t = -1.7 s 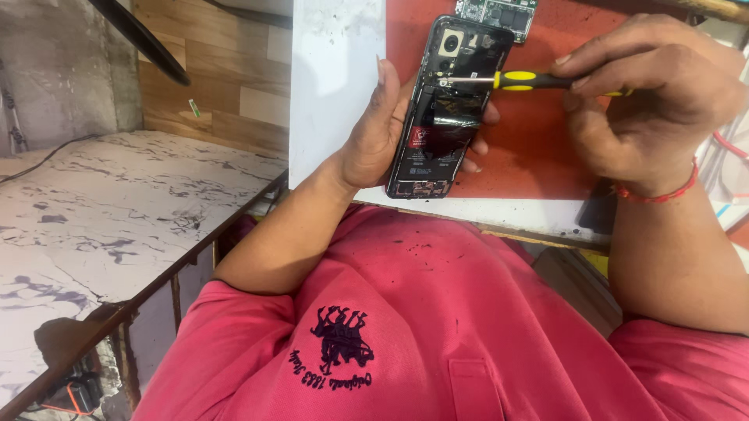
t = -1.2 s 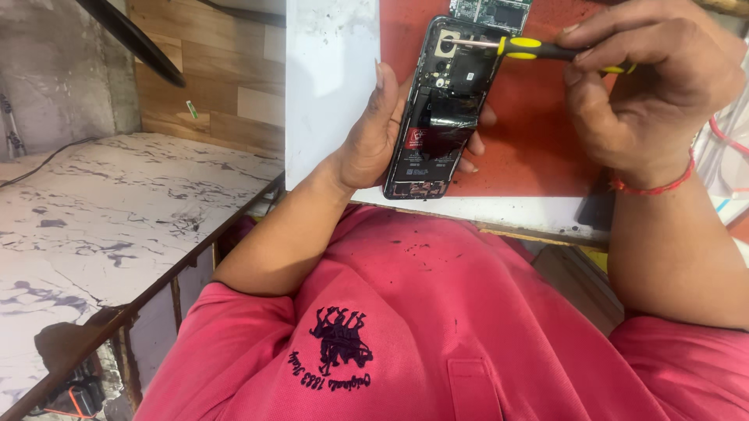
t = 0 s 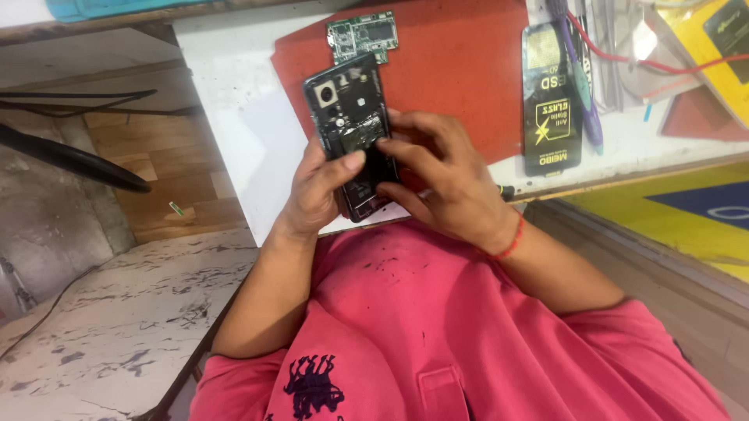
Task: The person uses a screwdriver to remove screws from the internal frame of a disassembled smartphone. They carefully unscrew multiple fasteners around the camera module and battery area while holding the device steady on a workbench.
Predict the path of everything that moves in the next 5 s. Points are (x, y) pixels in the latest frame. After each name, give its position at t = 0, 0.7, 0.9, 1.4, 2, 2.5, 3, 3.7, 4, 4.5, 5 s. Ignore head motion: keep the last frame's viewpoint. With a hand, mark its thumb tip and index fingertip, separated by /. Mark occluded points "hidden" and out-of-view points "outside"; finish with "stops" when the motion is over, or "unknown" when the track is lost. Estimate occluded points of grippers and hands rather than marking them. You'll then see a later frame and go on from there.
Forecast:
opened black smartphone: (355, 137) (339, 121) (345, 124) (350, 128) (338, 130) (350, 123) (347, 124) (350, 126) (350, 126) (354, 128) (363, 126)
yellow and black screwdriver: (503, 191) (503, 191) (503, 191) (503, 191) (459, 169) (443, 125) (437, 126) (436, 129) (435, 128) (438, 120) (451, 119)
purple and teal toothbrush: (580, 80) (561, 114) (563, 108) (582, 98) stops
left hand: (356, 155)/(384, 116) (292, 104)/(365, 103) (281, 101)/(379, 91) (355, 124)/(384, 112) (342, 128)/(374, 106) (289, 133)/(376, 112) (288, 136)/(378, 115) (292, 136)/(381, 119) (293, 138)/(382, 116) (300, 152)/(383, 118) (333, 155)/(369, 98)
right hand: (382, 189)/(383, 143) (586, 114)/(593, 91) (590, 122)/(596, 108) (606, 128)/(612, 118) (463, 177)/(473, 156) (454, 133)/(453, 120) (452, 132)/(447, 117) (449, 136)/(446, 120) (451, 135)/(444, 119) (451, 131)/(437, 113) (451, 116)/(460, 110)

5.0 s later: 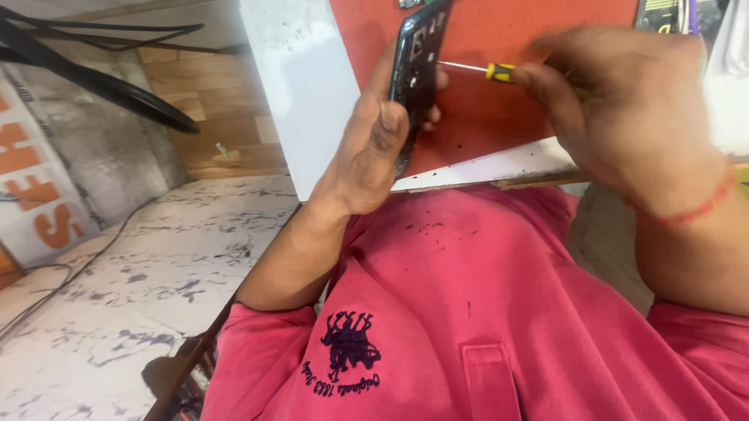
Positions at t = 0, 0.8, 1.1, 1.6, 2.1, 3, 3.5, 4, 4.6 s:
opened black smartphone: (415, 84) (421, 88) (423, 88) (491, 90) (416, 84) (459, 117) (468, 113) (463, 111) (469, 114)
yellow and black screwdriver: (527, 77) (549, 68) (548, 72) (721, 56) (666, 73) (566, 102) (554, 113) (521, 123) (569, 86)
left hand: (380, 119)/(423, 50) (395, 81)/(434, 79) (394, 84)/(436, 76) (468, 133)/(493, 31) (456, 119)/(449, 53) (391, 89)/(482, 85) (380, 118)/(489, 109) (403, 76)/(490, 99) (434, 67)/(500, 97)
right hand: (522, 73)/(535, 66) (511, 84)/(528, 62) (508, 81)/(531, 67) (652, 19)/(651, 28) (614, 21)/(621, 30) (500, 93)/(516, 53) (498, 91)/(503, 61) (494, 90)/(503, 83) (509, 101)/(521, 53)

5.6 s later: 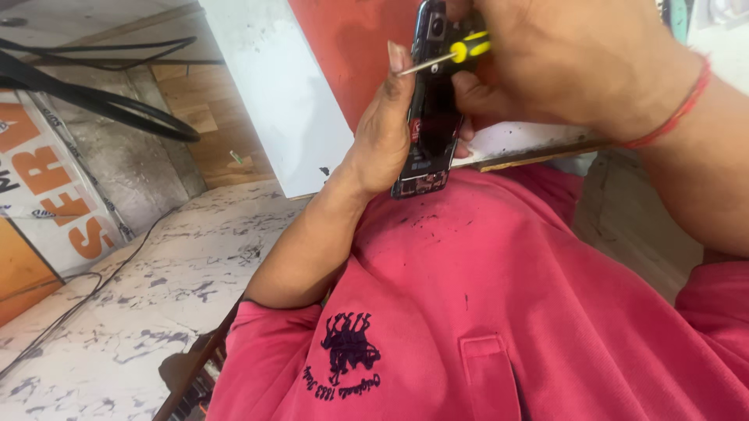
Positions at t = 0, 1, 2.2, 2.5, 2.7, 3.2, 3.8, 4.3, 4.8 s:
opened black smartphone: (435, 99) (414, 83) (419, 84) (420, 84) (418, 84) (416, 83) (408, 91) (402, 87) (409, 84)
yellow and black screwdriver: (485, 42) (523, 76) (471, 68) (470, 67) (459, 82) (463, 91) (548, 48) (561, 38) (593, 20)
left hand: (384, 55)/(473, 81) (348, 40)/(446, 50) (351, 40)/(456, 65) (349, 42)/(456, 63) (340, 41)/(458, 65) (324, 42)/(452, 69) (337, 41)/(439, 50) (332, 39)/(433, 40) (341, 44)/(436, 38)
right hand: (464, 69)/(478, 19) (531, 82)/(530, 79) (485, 72)/(480, 84) (483, 70)/(478, 81) (473, 85)/(467, 98) (471, 98)/(469, 107) (541, 49)/(563, 50) (572, 50)/(588, 44) (610, 43)/(722, 3)

